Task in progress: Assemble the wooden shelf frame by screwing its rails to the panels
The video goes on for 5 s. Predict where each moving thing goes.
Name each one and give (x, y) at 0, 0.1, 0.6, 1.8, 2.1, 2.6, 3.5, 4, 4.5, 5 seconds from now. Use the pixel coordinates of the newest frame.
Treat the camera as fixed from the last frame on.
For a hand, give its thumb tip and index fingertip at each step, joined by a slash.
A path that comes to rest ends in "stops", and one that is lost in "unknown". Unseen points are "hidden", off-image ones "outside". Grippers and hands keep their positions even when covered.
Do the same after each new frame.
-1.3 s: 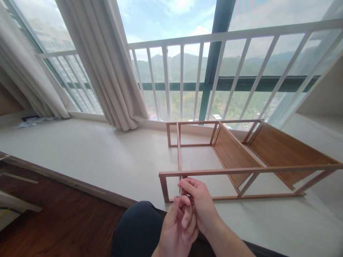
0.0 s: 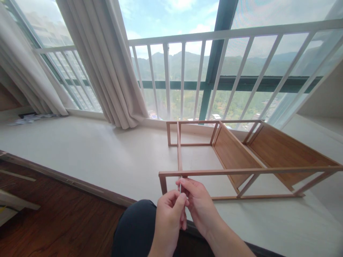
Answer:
left hand: (186, 192)/(186, 206) (187, 192)/(184, 208) (182, 193)/(187, 207) (182, 190)/(184, 202) (185, 191)/(181, 206) (184, 190)/(184, 202) (182, 190)/(190, 205) (183, 192)/(181, 207) (178, 194)/(190, 202) (185, 192)/(187, 200)

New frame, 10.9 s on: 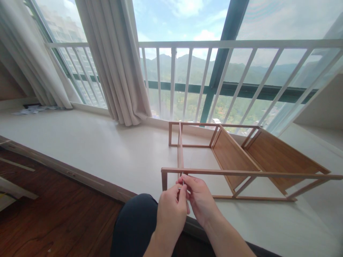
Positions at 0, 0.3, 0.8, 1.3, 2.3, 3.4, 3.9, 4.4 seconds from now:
left hand: (186, 185)/(187, 200) (185, 185)/(185, 200) (180, 189)/(187, 192) (182, 188)/(181, 193) (188, 187)/(185, 199) (183, 185)/(186, 201) (184, 186)/(185, 203) (181, 182)/(186, 199)

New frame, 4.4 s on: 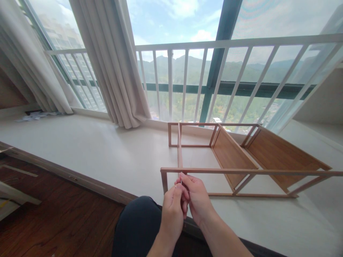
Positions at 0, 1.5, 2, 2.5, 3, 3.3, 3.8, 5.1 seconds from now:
small metal hex key: (181, 183) (179, 181) (179, 179) (179, 180) (180, 183) (181, 183) (178, 181) (173, 173)
left hand: (180, 183)/(186, 200) (182, 184)/(184, 200) (179, 185)/(183, 198) (179, 185)/(180, 197) (182, 187)/(184, 199) (182, 188)/(183, 202) (180, 185)/(180, 200) (174, 175)/(173, 184)
right hand: (180, 172)/(176, 185) (179, 175)/(177, 179) (179, 175)/(177, 179) (179, 176)/(177, 184) (180, 177)/(178, 184) (182, 176)/(178, 185) (179, 173)/(175, 182) (174, 167)/(172, 171)

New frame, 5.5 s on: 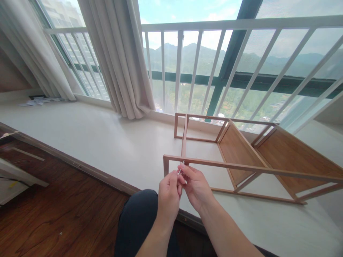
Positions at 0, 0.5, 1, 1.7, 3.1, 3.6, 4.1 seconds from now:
small metal hex key: (180, 172) (179, 170) (180, 170) (180, 169) (180, 166) stops
left hand: (176, 170)/(183, 184) (176, 171)/(183, 183) (183, 172)/(185, 188) (181, 172)/(186, 185) (180, 169)/(180, 175) (179, 169)/(182, 177) (183, 168)/(183, 176)
right hand: (180, 165)/(178, 170) (180, 162)/(180, 171) (180, 162)/(183, 171) (180, 162)/(182, 172) (183, 164)/(183, 163) stops

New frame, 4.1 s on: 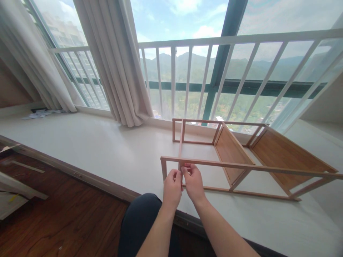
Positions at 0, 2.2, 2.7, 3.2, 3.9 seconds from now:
wooden shelf frame: (234, 155) (245, 151) stops
right hand: (183, 166)/(183, 167) (270, 231)/(266, 229) unknown

